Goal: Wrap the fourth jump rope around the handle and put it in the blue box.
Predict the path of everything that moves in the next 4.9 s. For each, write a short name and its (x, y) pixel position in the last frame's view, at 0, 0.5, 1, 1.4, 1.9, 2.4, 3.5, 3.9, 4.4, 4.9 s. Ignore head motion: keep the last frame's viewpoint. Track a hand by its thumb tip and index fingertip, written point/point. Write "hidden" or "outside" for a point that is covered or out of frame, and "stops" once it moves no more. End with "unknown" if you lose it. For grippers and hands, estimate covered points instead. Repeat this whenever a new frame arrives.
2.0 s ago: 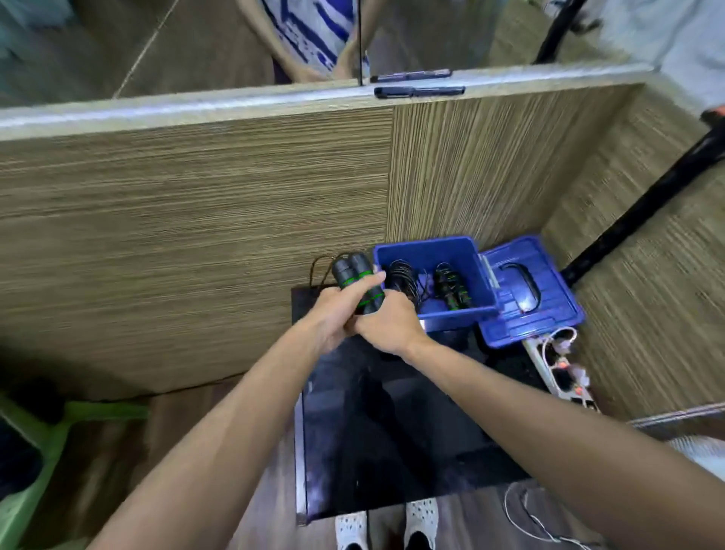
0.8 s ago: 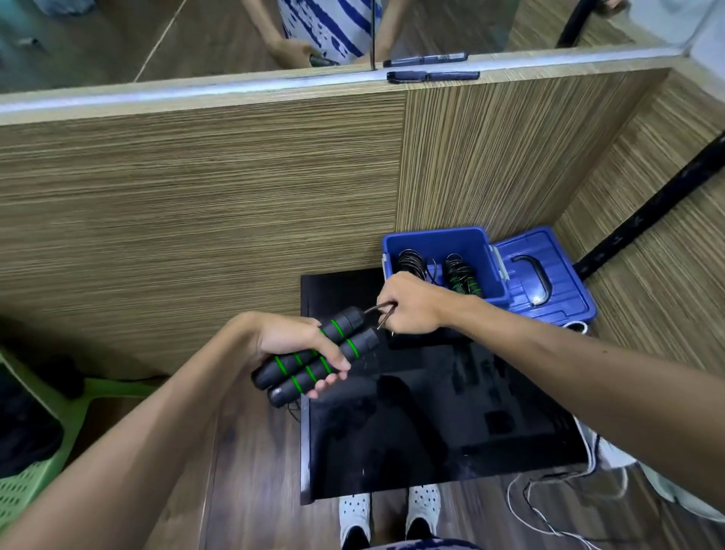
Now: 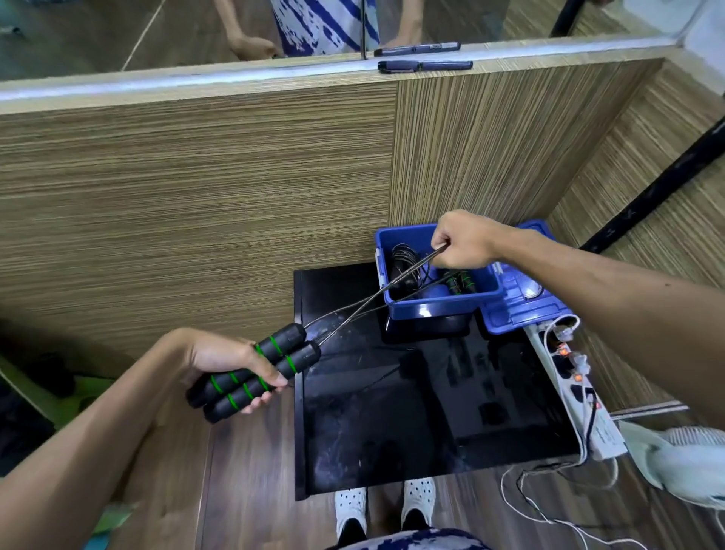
jump rope with black and green handles: (255, 372) (308, 306) (320, 278) (334, 272) (356, 322) (321, 300) (353, 312) (360, 300) (349, 289) (328, 297)
left hand: (284, 395)/(274, 393) (312, 277)/(319, 290) (340, 257)/(339, 260) (347, 245)/(351, 252) (375, 299)/(383, 316) (341, 282)/(342, 284) (364, 288)/(373, 293) (391, 301)/(399, 309) (376, 298)/(379, 305) (353, 301)/(357, 308)
right hand: (444, 262)/(462, 251) (367, 262)/(397, 279) (369, 313)/(398, 338) (371, 328)/(401, 355) (377, 365)/(430, 371) (379, 372)/(381, 402) (357, 338)/(360, 350) (366, 330)/(362, 334) (377, 334)/(387, 374) (423, 355)/(468, 377)

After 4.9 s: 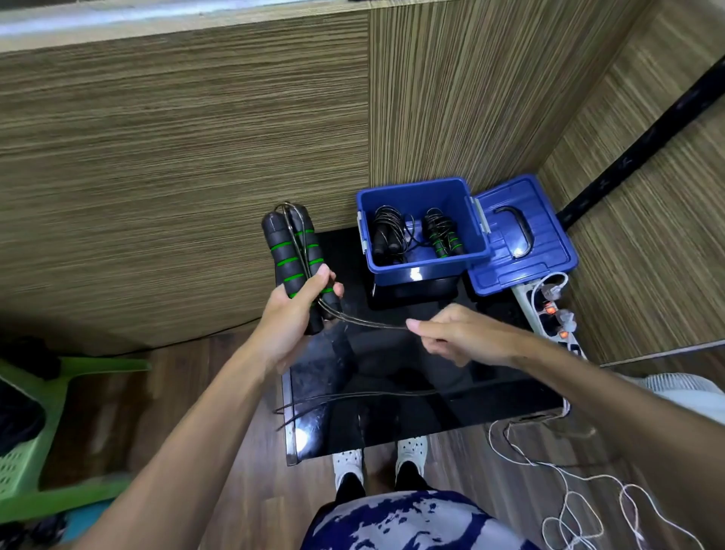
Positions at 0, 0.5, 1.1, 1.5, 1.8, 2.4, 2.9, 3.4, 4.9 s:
jump rope with black and green handles: (300, 266) (359, 313) (379, 336) (377, 359) (336, 303) (381, 362) (389, 340) (351, 270) (361, 280)
left hand: (328, 270)/(333, 277) (381, 334)/(391, 339) (398, 370)/(408, 367) (374, 392)/(365, 394) (357, 331)/(354, 323) (381, 406)/(387, 408) (386, 373)/(386, 372) (378, 295)/(381, 298) (376, 309)/(376, 308)
right hand: (404, 323)/(451, 343) (388, 301)/(438, 285) (419, 312)/(443, 292) (403, 315)/(415, 309) (354, 279)/(361, 306) (405, 366)/(417, 362) (399, 294)/(400, 303) (385, 283)/(416, 317) (378, 271)/(404, 298)

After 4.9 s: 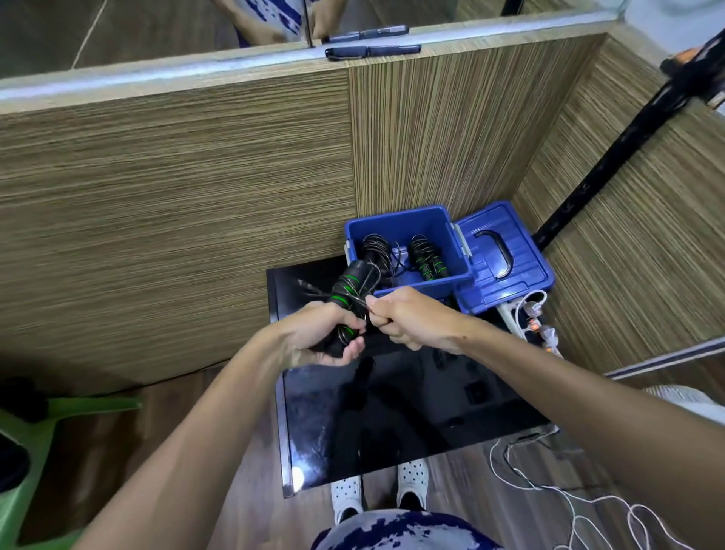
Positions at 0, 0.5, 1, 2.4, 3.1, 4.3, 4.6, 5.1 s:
jump rope with black and green handles: (349, 304) (370, 313) (402, 376) (357, 282) (371, 376) (394, 380) (377, 338) (376, 319)
left hand: (365, 331)/(365, 330) (379, 349)/(377, 348) (400, 410)/(395, 412) (376, 314)/(375, 315) (371, 415)/(365, 415) (387, 427)/(382, 426) (385, 367)/(382, 365) (396, 338)/(400, 336)
right hand: (365, 295)/(389, 319) (376, 338)/(420, 357) (394, 358)/(415, 357) (392, 301)/(425, 331) (390, 321)/(402, 331) (416, 345)/(419, 336) (386, 289)/(398, 300) (386, 291)/(383, 281)

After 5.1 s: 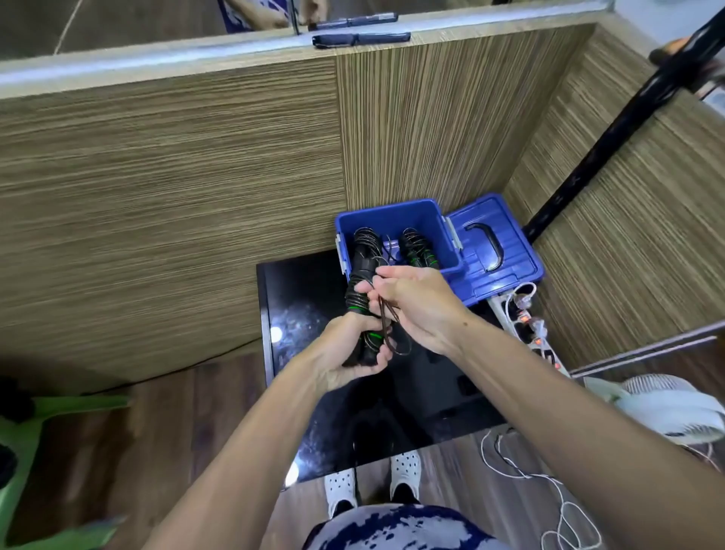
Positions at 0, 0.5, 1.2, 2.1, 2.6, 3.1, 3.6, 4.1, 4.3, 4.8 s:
jump rope with black and green handles: (366, 312) (335, 297) (329, 289) (328, 287) (324, 275) (327, 269) (314, 259) (317, 264) (327, 259) (332, 265)
left hand: (386, 331)/(391, 329) (364, 296)/(366, 298) (357, 264)/(365, 264) (364, 273)/(373, 270) (350, 269)/(374, 274) (342, 298)/(375, 259) (340, 230)/(351, 249) (334, 237)/(353, 257) (345, 233)/(363, 253) (352, 239)/(369, 262)
right hand: (375, 284)/(373, 274) (370, 328)/(363, 319) (393, 302)/(374, 280) (377, 317)/(372, 286) (349, 326)/(370, 288) (353, 324)/(377, 287) (376, 292)/(369, 275) (367, 303)/(368, 287) (373, 298)/(374, 281) (374, 304)/(372, 297)

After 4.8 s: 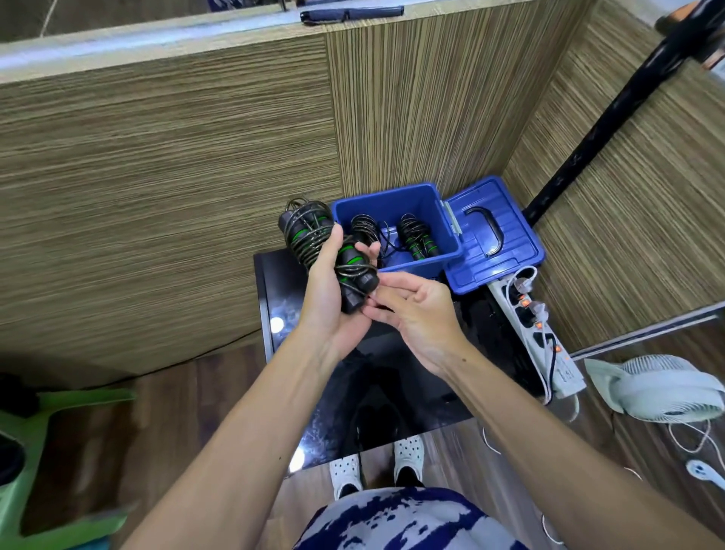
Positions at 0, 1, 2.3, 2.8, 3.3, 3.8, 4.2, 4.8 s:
jump rope with black and green handles: (327, 253) (316, 266) (414, 201) (405, 220) (401, 224) stops
left hand: (347, 225)/(365, 248) (345, 248)/(355, 267) (428, 225)/(425, 231) (423, 220)/(384, 223) (408, 238)/(364, 215) (425, 247)/(365, 217) (424, 236)/(370, 219) (387, 237)/(371, 210)
right hand: (372, 292)/(369, 284) (366, 299)/(359, 292) (387, 202)/(407, 206) (392, 224)/(415, 212) (388, 227)/(414, 202) (393, 239)/(395, 231) (404, 236)/(404, 217) (418, 237)/(395, 196)

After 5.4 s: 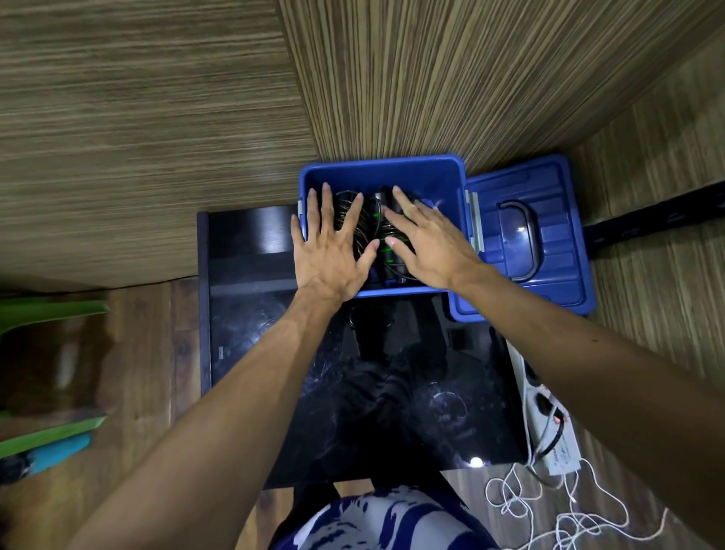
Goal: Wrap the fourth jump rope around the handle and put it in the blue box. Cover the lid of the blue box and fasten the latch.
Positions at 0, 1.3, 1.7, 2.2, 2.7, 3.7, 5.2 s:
blue box lid with black handle: (522, 239) (522, 239) (522, 239) (517, 242) (514, 240) (588, 191) (402, 229)
left hand: (373, 238)/(354, 190) (371, 241)/(344, 196) (358, 241)/(329, 195) (358, 247)/(329, 202) (359, 248)/(314, 206) (359, 253)/(312, 208) (321, 226)/(316, 225)
right hand: (388, 241)/(385, 207) (389, 243)/(393, 197) (457, 215)/(462, 184) (518, 229)/(561, 194) (535, 222)/(567, 184) (635, 151)/(630, 79) (383, 164)/(358, 159)

